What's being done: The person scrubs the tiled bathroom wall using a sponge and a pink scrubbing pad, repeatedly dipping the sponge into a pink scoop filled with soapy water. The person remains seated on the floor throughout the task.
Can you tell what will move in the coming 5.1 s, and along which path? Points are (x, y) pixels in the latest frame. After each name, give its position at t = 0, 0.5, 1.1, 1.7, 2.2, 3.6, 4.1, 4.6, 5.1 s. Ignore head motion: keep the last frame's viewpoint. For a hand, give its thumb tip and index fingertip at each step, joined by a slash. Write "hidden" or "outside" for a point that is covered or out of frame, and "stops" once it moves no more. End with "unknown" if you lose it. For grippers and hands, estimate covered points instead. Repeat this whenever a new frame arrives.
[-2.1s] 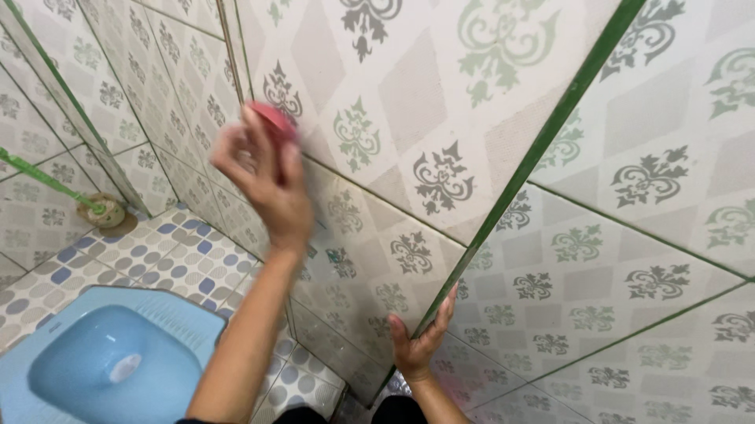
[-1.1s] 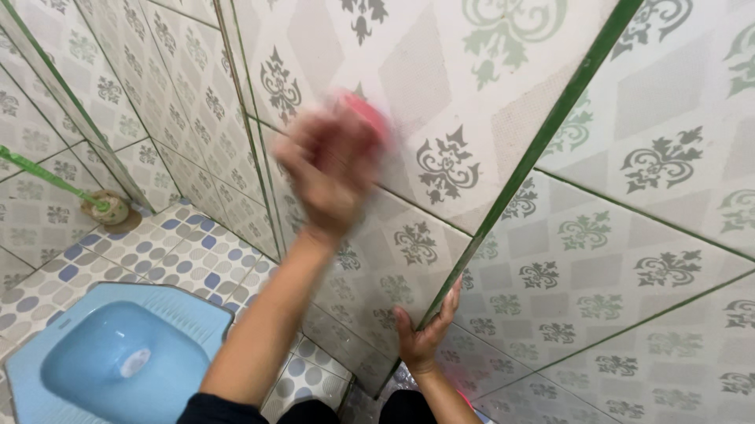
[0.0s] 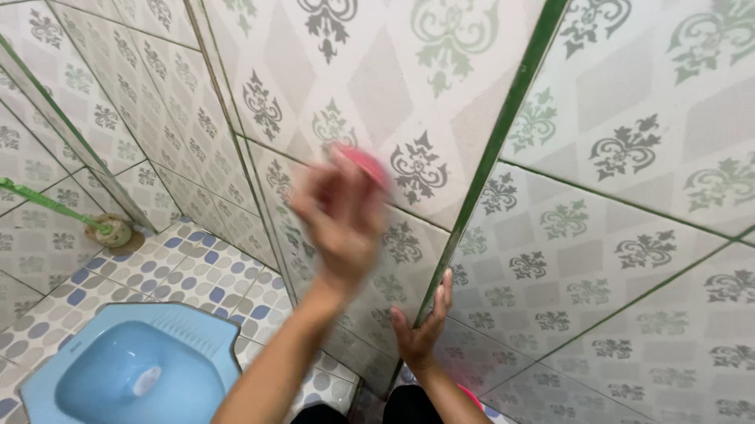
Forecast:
pink scrubbing pad: (361, 172) (362, 255) (363, 315) (391, 344) (352, 244) (489, 255) (502, 254) (560, 94) (571, 47)
right hand: (396, 311)/(442, 290) (398, 308)/(444, 289) (422, 324)/(446, 297) (410, 355)/(431, 328) (403, 354)/(426, 328) (479, 274)/(512, 250) (485, 259)/(527, 246) (514, 172)/(551, 144) (534, 95)/(594, 43)

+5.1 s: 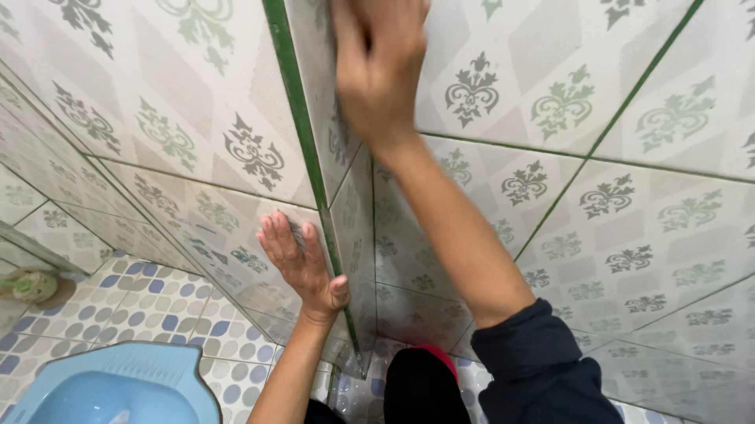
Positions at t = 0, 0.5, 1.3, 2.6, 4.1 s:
pink scrubbing pad: (365, 26) (377, 185) hidden (96, 143) (156, 336)
left hand: (344, 279)/(307, 224) (349, 266)/(309, 228) (357, 254)/(323, 238) (232, 400)/(214, 381) outside
right hand: (357, 77)/(375, 20) (372, 210)/(384, 174) (521, 70)/(495, 43) (101, 125)/(67, 87) (185, 340)/(153, 345)

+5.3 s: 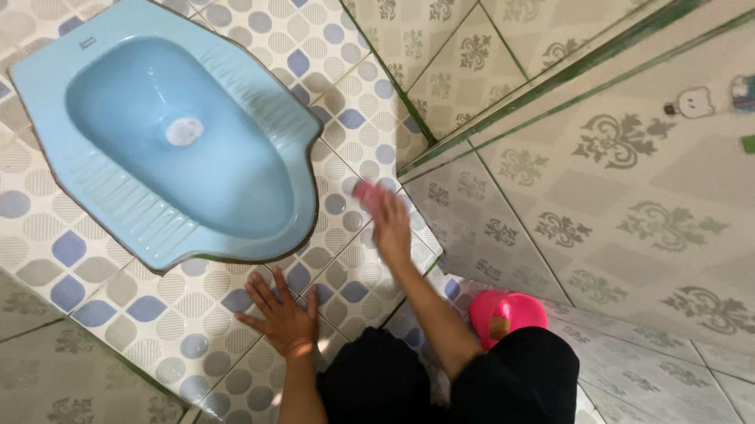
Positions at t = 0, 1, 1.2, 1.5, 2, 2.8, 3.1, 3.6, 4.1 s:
pink scrubbing pad: (369, 197) (337, 63) (382, 64) (325, 180) (326, 240) (392, 196) (384, 120) (334, 265) (380, 327)
left hand: (314, 286)/(273, 267) (321, 274)/(284, 256) (322, 276)/(286, 257) (323, 277)/(286, 257) (322, 280)/(288, 258) (327, 289)/(291, 270) (329, 292)/(298, 272) (317, 312)/(291, 292) outside
right hand: (388, 219)/(370, 190) (345, 82)/(350, 67) (382, 98)/(382, 60) (356, 201)/(328, 171) (344, 258)/(326, 236) (401, 226)/(392, 197) (396, 151)/(382, 116) (359, 293)/(338, 274) (402, 367)/(381, 343)

